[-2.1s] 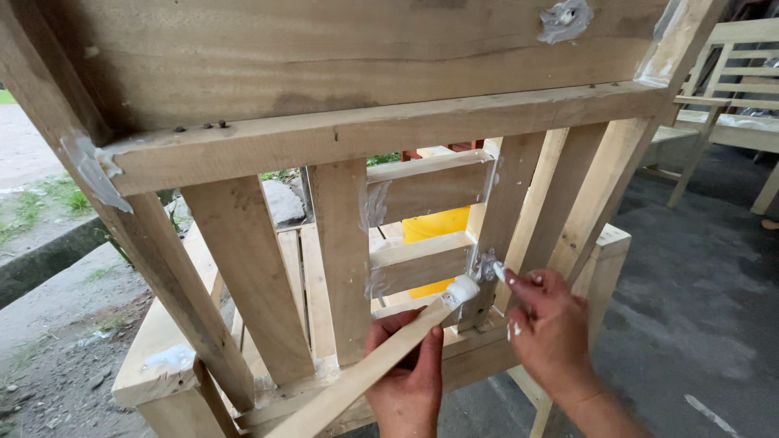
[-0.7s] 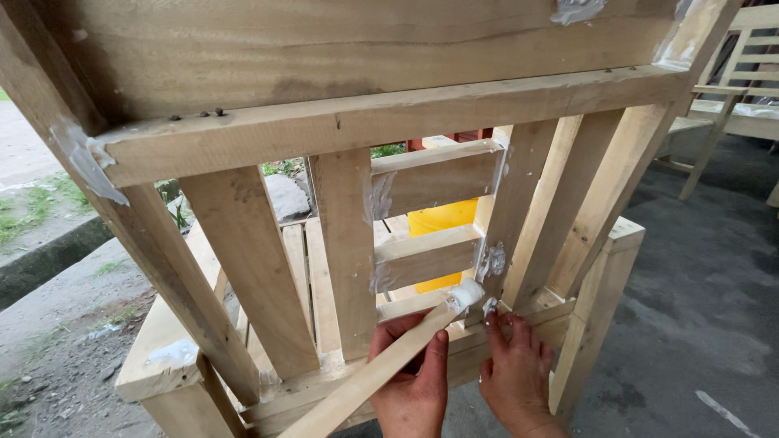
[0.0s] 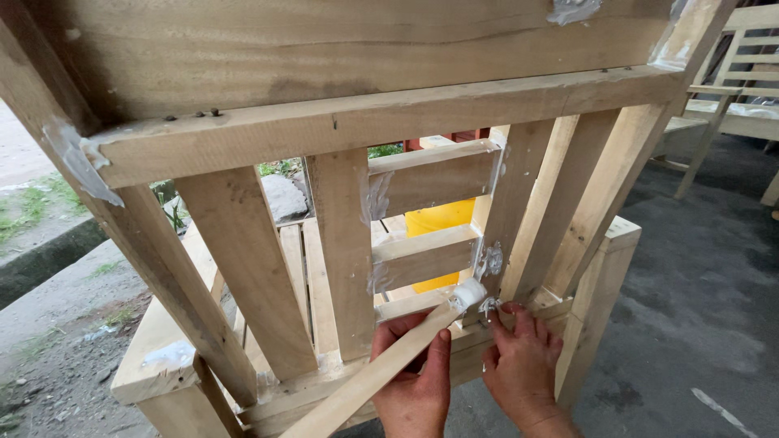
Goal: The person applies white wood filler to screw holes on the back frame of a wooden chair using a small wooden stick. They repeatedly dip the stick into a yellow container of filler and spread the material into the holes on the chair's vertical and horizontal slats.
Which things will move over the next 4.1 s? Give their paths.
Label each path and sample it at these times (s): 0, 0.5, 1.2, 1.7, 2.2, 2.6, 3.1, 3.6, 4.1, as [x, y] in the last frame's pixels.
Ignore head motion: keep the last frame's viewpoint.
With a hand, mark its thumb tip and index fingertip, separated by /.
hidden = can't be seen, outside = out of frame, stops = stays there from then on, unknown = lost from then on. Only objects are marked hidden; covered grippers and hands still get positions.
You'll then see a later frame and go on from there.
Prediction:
right hand: [491, 353]/[490, 311] [508, 324]/[510, 282] [492, 318]/[496, 269] [500, 318]/[494, 274] [511, 348]/[507, 311] [492, 355]/[491, 316] [490, 361]/[482, 314] [488, 350]/[490, 317] [490, 366]/[485, 320]

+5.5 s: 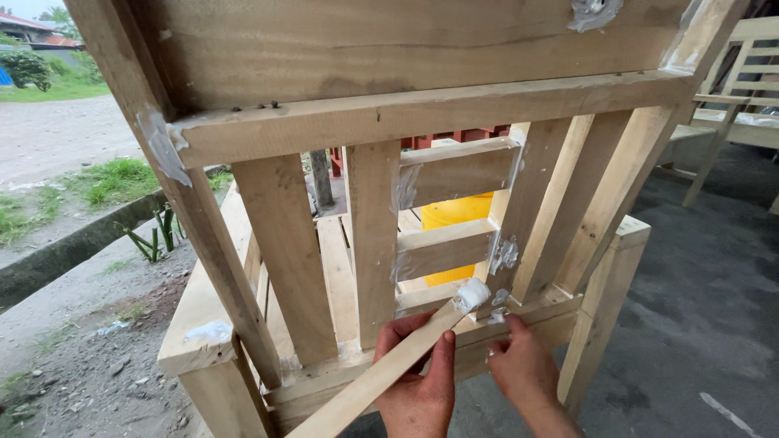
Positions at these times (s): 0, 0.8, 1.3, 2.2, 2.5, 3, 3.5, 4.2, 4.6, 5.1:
right hand: [493, 347]/[503, 324] [473, 357]/[491, 318] [474, 357]/[480, 323] [520, 345]/[515, 312] [512, 346]/[510, 311] [505, 341]/[508, 320] [484, 351]/[494, 324] [486, 362]/[498, 321] [487, 353]/[510, 305] [474, 354]/[502, 308]

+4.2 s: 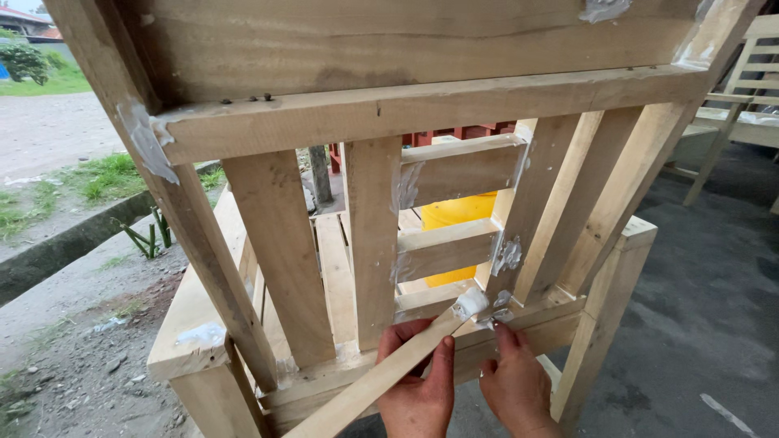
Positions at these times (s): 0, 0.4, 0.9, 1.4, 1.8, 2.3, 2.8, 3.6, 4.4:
right hand: [487, 364]/[499, 322] [488, 354]/[511, 306] [474, 356]/[503, 308] [485, 324]/[496, 274] [490, 344]/[497, 309] [456, 351]/[478, 312] [489, 360]/[499, 324] [490, 345]/[503, 329] [502, 341]/[503, 308]

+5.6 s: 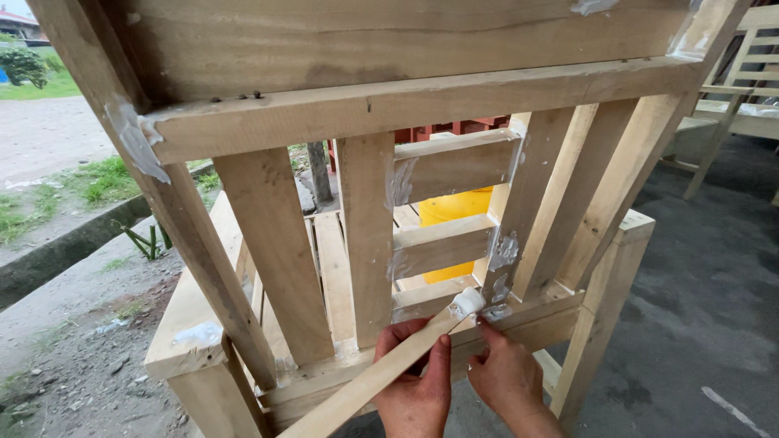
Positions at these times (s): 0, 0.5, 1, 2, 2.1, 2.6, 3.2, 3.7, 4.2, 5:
right hand: [473, 362]/[479, 322] [482, 358]/[492, 321] [478, 357]/[480, 321] [501, 348]/[506, 318] [503, 348]/[507, 314] [524, 336]/[519, 310] [521, 333]/[512, 311] [518, 341]/[512, 312] [483, 347]/[489, 337] [475, 349]/[480, 343]

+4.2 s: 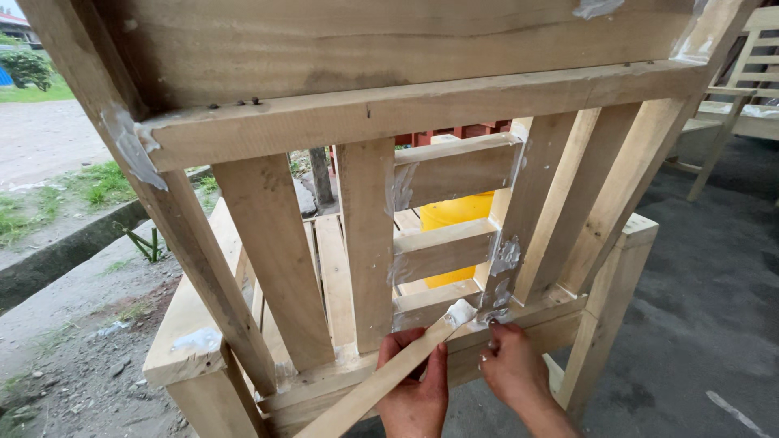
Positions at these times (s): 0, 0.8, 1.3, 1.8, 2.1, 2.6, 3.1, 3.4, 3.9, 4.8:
flat wooden stick with white filler: [386, 377] [389, 382] [391, 380] [394, 378] [386, 381] [371, 393] [355, 414] [321, 420] [302, 424] [307, 429]
left hand: [442, 344]/[423, 334] [446, 347]/[428, 338] [445, 346]/[429, 339] [449, 346]/[432, 337] [441, 348]/[424, 339] [420, 363]/[403, 351] [381, 396]/[368, 388] [346, 400]/[332, 390] [327, 407]/[311, 397] [339, 405]/[322, 392]
right hand: [485, 351]/[491, 341] [477, 353]/[482, 347] [516, 340]/[513, 318] [528, 343]/[516, 312] [508, 343]/[507, 327] [509, 339]/[511, 320] [470, 343]/[465, 326] [419, 364]/[410, 346] [385, 376]/[390, 359] [406, 379]/[399, 350]

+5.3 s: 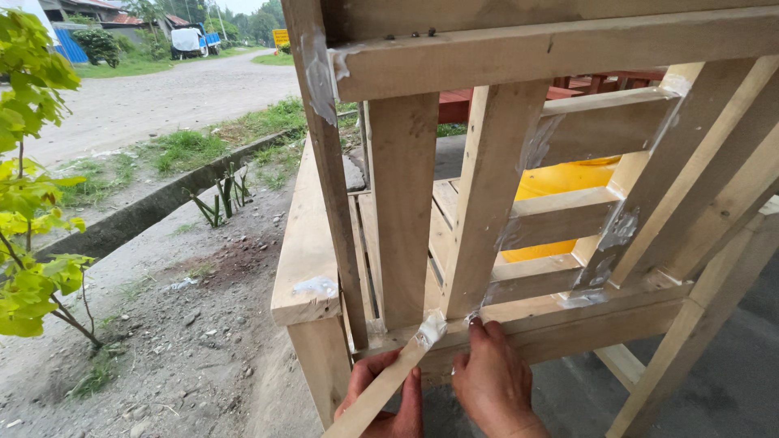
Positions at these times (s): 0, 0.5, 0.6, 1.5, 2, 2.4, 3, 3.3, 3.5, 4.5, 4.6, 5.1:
flat wooden stick with white filler: [385, 383] [379, 382] [379, 382] [362, 403] [349, 422] [340, 421] [348, 424] [353, 419] [344, 421] [338, 414] stops
left hand: [411, 367]/[394, 353] [403, 366]/[387, 353] [403, 364]/[388, 355] [403, 366]/[386, 355] [410, 364]/[390, 354] [402, 362]/[383, 352] [412, 368]/[393, 360] [405, 370]/[386, 362] [398, 369]/[379, 362] [385, 370]/[366, 364] stops
right hand: [461, 356]/[473, 322] [453, 356]/[464, 327] [452, 355]/[464, 331] [458, 355]/[444, 320] [488, 348]/[482, 314] [457, 353]/[452, 316] [469, 348]/[451, 327] [466, 350]/[466, 320] [457, 349]/[462, 326] [472, 347]/[480, 316] [470, 348]/[476, 317] [451, 351]/[460, 330]

